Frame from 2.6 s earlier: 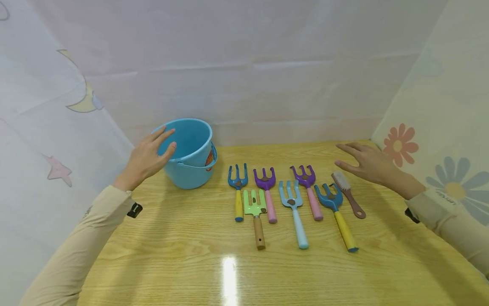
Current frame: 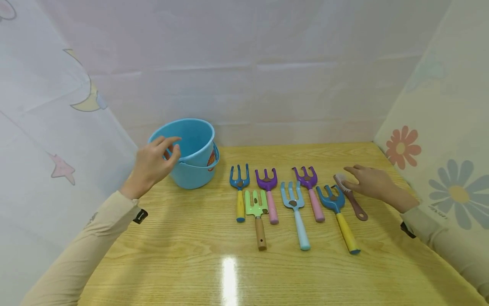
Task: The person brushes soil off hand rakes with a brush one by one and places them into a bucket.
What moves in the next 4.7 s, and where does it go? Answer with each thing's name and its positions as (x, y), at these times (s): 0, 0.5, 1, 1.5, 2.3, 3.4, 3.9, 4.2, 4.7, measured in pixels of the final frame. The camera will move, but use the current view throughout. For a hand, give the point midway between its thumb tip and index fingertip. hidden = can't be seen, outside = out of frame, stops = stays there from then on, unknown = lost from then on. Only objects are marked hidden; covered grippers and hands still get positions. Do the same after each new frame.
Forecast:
left hand: (183, 143) (188, 149) (188, 154) (195, 164) (206, 179) (214, 188) (217, 191) (222, 192) (226, 194)
right hand: (351, 177) (354, 182) (356, 191) (359, 195) (359, 201) stops

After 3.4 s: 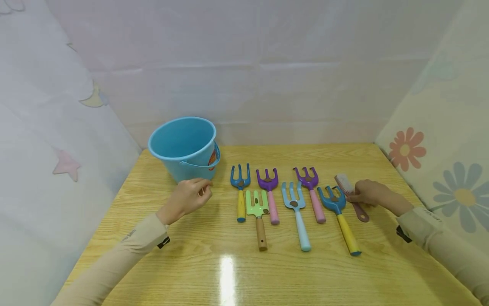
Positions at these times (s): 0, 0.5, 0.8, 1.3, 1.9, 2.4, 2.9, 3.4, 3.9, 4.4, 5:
pink scrub brush: (351, 196) (351, 196) (351, 195) (351, 194) (354, 190) (357, 186) (358, 184) (358, 178) (357, 175) (354, 173) (350, 173)
left hand: (215, 188) (218, 190) (223, 192) (227, 194) (228, 196) (230, 198) (234, 197) (237, 197) (240, 196) (242, 199) (248, 200)
right hand: (361, 203) (361, 203) (362, 204) (362, 203) (365, 198) (361, 185) (361, 187) (360, 178) (359, 174) (357, 172) (353, 172)

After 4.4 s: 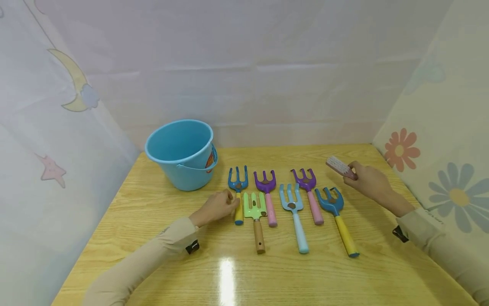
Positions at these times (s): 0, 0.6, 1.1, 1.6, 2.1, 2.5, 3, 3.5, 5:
pink scrub brush: (351, 174) (347, 175) (342, 173) (339, 174) (338, 174) (338, 176) (335, 176) (335, 175) (331, 176)
right hand: (354, 173) (350, 173) (345, 172) (343, 173) (342, 173) (341, 174) (339, 175) stops

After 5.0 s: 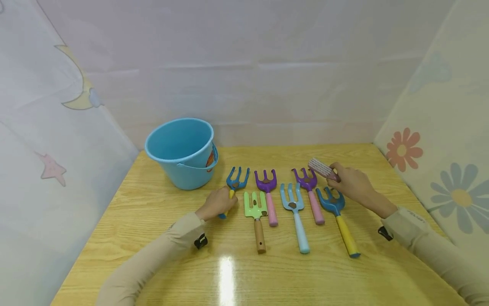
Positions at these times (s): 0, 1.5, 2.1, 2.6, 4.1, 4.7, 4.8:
pink scrub brush: (332, 176) (329, 178) (326, 179) (326, 179) (313, 182) (312, 178) (310, 179)
right hand: (337, 175) (333, 178) (330, 179) (329, 179) (319, 186) (319, 180) (317, 181)

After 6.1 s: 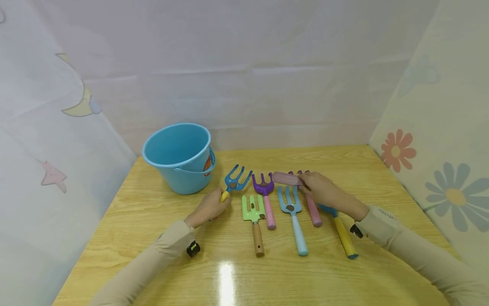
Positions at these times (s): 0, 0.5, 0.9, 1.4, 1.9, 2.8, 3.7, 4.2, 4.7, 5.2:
pink scrub brush: (300, 181) (292, 180) (288, 180) (287, 181) (283, 182) (271, 184) (256, 186) stops
right hand: (304, 183) (296, 182) (293, 183) (292, 184) (287, 185) (279, 190) (262, 190) stops

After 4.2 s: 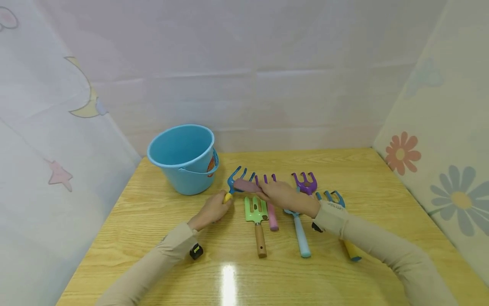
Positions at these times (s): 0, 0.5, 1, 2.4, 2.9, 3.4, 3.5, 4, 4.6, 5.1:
pink scrub brush: (260, 190) (258, 186) (260, 187) (255, 184) (256, 186) (258, 182) (258, 183) (261, 184) (267, 183) (273, 185)
right hand: (264, 194) (263, 191) (263, 191) (261, 190) (262, 191) (265, 189) (264, 189) (267, 189) (274, 189) (283, 190)

